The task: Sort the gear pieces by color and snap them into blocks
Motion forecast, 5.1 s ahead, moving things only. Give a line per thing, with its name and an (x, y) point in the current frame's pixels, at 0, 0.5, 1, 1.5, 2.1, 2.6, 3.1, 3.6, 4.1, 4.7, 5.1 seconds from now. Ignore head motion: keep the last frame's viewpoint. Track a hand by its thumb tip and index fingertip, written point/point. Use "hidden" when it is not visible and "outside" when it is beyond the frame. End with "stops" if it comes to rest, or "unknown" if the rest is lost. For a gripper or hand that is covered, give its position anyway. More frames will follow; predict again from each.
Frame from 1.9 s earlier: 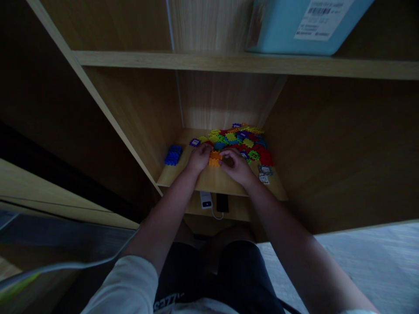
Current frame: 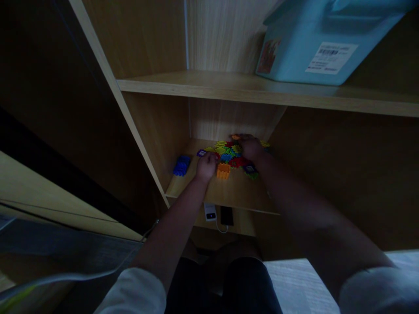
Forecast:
orange gear piece with white window: hidden (233, 145) (226, 153) (222, 152) (230, 154) (233, 157) (233, 155) (241, 151) (239, 155) (238, 154) (236, 161)
left hand: (212, 155)/(217, 159) (219, 153)/(218, 152) (226, 157)/(219, 148) (223, 155)/(217, 149) (233, 163)/(228, 148) (234, 166)/(232, 151) (233, 164)/(229, 151) (228, 158)/(223, 152) (213, 157)/(212, 155) (213, 153)/(215, 151) (232, 164)/(234, 161)

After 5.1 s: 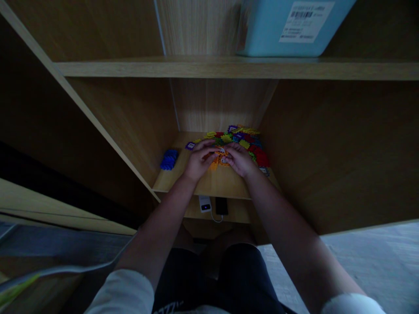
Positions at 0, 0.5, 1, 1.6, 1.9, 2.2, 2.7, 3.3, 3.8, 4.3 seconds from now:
orange gear piece with white window: (222, 151) (216, 151) (215, 150) (213, 154) (215, 151) (214, 152) (214, 152) (213, 154) (212, 156) (213, 158)
left hand: (217, 154)/(220, 151) (212, 149)/(215, 148) (213, 150)/(215, 149) (205, 153)/(212, 148) (200, 144)/(206, 144) (207, 146)/(209, 146) (213, 149)/(207, 145) (209, 151)/(208, 149) (204, 149)/(206, 150) (205, 150)/(207, 151)
right hand: (224, 147)/(227, 148) (220, 150)/(222, 149) (220, 152)/(222, 151) (216, 159)/(221, 156) (217, 158)/(223, 155) (216, 160)/(222, 160) (214, 161)/(221, 155) (214, 160)/(220, 153) (214, 161)/(219, 156) (215, 162)/(218, 156)

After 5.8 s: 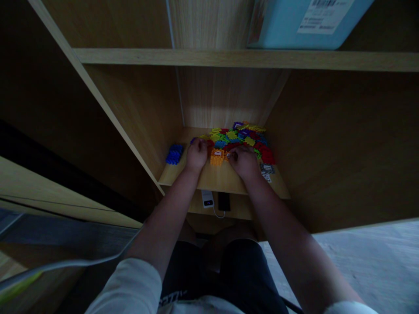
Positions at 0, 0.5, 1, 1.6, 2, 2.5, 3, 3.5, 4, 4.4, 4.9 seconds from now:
orange gear piece with white window: (228, 154) (230, 154) (236, 148) (230, 149) stops
left hand: (203, 143)/(205, 145) (203, 143)/(205, 145) (204, 142)/(206, 143) (233, 159)/(229, 143) (231, 157)/(227, 144) (230, 156)/(226, 144) (230, 155)/(225, 142) (230, 155)/(226, 141) (230, 156)/(229, 141) (228, 159)/(230, 143) (225, 153)/(227, 149)
right hand: (232, 156)/(230, 154) (232, 155)/(233, 154) (235, 147)/(240, 144) (231, 146)/(236, 143) (230, 148)/(234, 143) (229, 150)/(230, 148) (233, 148)/(232, 147) (234, 147)/(233, 147) (231, 150)/(232, 149) (229, 151)/(232, 151) (228, 152)/(230, 153)

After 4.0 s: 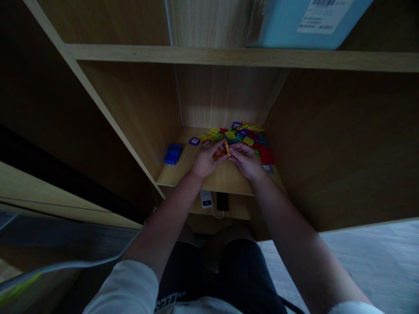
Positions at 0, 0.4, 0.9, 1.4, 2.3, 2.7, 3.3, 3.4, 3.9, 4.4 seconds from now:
left hand: (229, 156)/(228, 141) (227, 159)/(229, 143) (224, 153)/(226, 149) (224, 155)/(226, 150) (223, 151)/(226, 145) (223, 152)/(227, 146) (224, 149)/(224, 143) stops
right hand: (230, 150)/(231, 149) (228, 151)/(231, 151) (227, 153)/(229, 153) (226, 153)/(232, 154) (229, 148)/(230, 152) (229, 150)/(229, 153) (226, 152)/(233, 142) (226, 152)/(233, 141) (226, 151)/(227, 145) (227, 150)/(230, 149)

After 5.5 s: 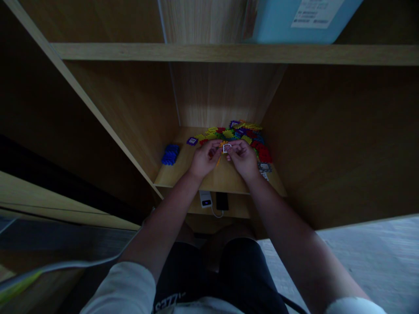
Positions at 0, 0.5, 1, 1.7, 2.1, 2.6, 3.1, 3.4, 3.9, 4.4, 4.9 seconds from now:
left hand: (221, 150)/(222, 143) (221, 150)/(222, 143) (223, 152)/(223, 144) (222, 149)/(220, 144) (223, 149)/(219, 144) (223, 149)/(220, 143) (222, 147)/(217, 140) (221, 147)/(216, 140) (225, 152)/(225, 149) (215, 143)/(216, 147) (215, 141)/(214, 150)

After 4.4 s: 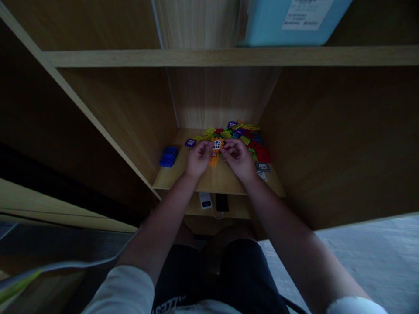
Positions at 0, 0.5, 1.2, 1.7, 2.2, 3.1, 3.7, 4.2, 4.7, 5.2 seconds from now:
orange gear piece with white window: (217, 145) (216, 147) (212, 152) (213, 153) (212, 153) (212, 153) (212, 153) (212, 153) hidden hidden
solid orange gear piece: hidden hidden hidden hidden hidden hidden (201, 148) (205, 143) (213, 149) (217, 149)
left hand: (212, 144)/(213, 148) (212, 142)/(211, 151) (200, 139)/(206, 145) (201, 141)/(206, 146) (192, 140)/(198, 144) (200, 150)/(200, 150) (199, 151)/(198, 145) (199, 142)/(199, 140) (206, 144)/(208, 144) (208, 144)/(211, 145)
right hand: (220, 150)/(225, 143) (218, 154)/(221, 143) (213, 158)/(218, 151) (214, 159)/(217, 151) (212, 162)/(217, 150) (218, 153)/(219, 148) (221, 151)/(220, 149) (219, 152)/(221, 147) (217, 155)/(219, 149) (225, 147)/(223, 148)

